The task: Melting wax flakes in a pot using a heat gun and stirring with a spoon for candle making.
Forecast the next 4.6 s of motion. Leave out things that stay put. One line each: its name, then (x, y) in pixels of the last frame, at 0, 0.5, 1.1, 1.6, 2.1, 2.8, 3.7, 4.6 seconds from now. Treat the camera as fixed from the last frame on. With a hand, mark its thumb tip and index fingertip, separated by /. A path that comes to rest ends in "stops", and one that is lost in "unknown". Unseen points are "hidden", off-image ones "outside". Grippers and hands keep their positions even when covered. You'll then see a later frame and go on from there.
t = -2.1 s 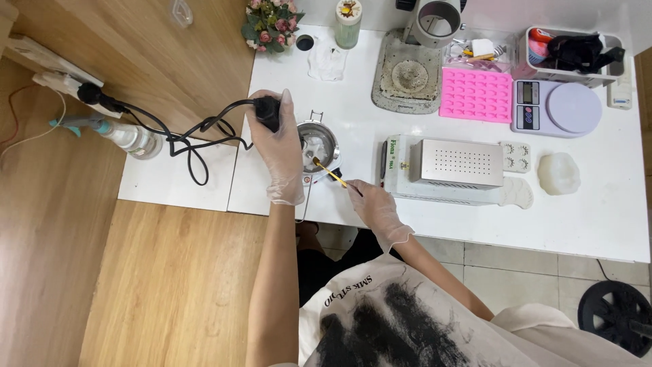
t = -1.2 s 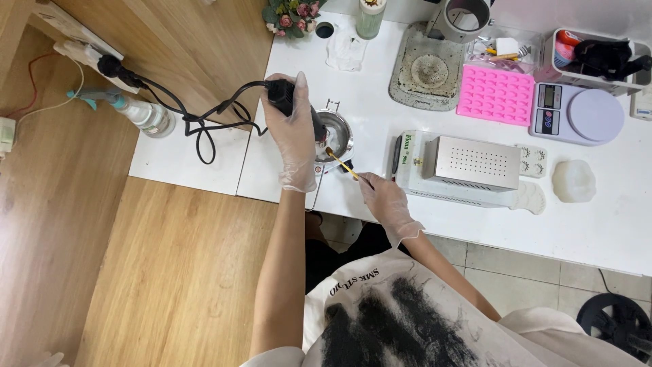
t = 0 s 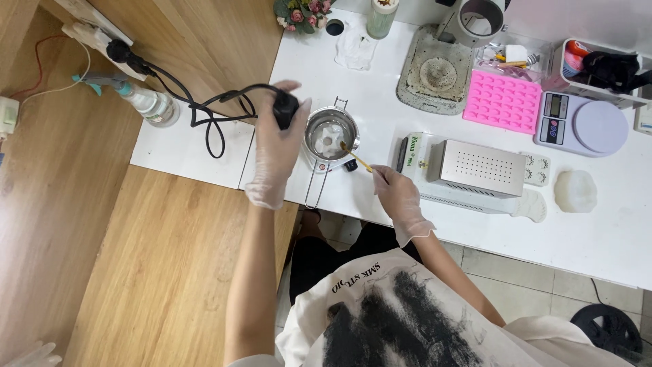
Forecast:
black heat gun with red nozzle: (284, 112) (217, 229) (219, 242) (216, 242) stops
small gold spoon with dark handle: (362, 162) (363, 149) (336, 137) (336, 136) (338, 140) (339, 130) (333, 135) (332, 131)
left hand: (309, 106)/(299, 88) (262, 225)/(262, 207) (254, 243)/(263, 232) (259, 245)/(260, 230) (285, 217)/(274, 209) (325, 182)/(317, 177) (323, 185)/(308, 167) (323, 184)/(309, 166)
right hand: (376, 174)/(375, 169) (366, 150)/(362, 147) (348, 128)/(343, 130) (342, 126)/(342, 130) (346, 127)/(344, 133) (346, 122)/(342, 127) (340, 126)/(337, 132) (339, 122)/(337, 128)

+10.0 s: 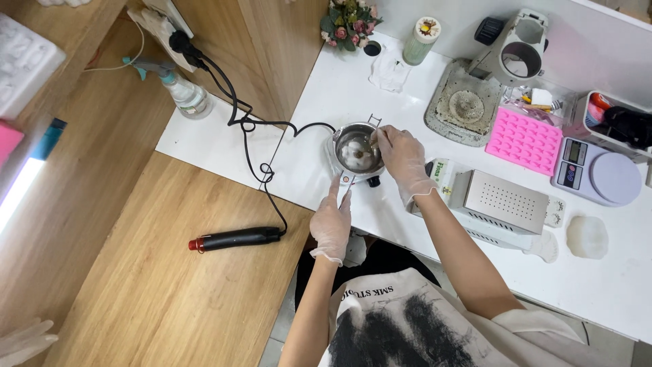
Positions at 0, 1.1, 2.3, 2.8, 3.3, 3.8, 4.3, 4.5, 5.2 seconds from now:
right hand: (379, 133)/(378, 139) (376, 133)/(378, 135) (380, 134)/(382, 134) (386, 138)/(379, 145) (384, 138)/(380, 143) (389, 141)/(384, 147) stops

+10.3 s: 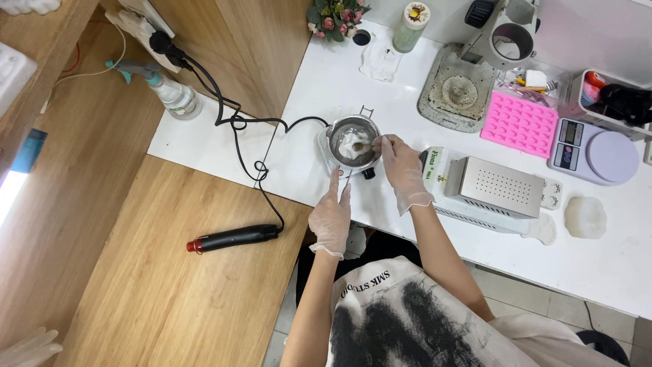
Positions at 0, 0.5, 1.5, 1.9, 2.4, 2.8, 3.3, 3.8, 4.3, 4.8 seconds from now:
small gold spoon with dark handle: (371, 144) (371, 147) (367, 143) (366, 144) (366, 136) (359, 136) (361, 138) (359, 137) (359, 135) (357, 141)
right hand: (384, 139)/(376, 146) (385, 139)/(378, 143) (380, 138)/(374, 144) (379, 138)/(375, 144) (373, 127)/(374, 134) (361, 129)/(366, 129) stops

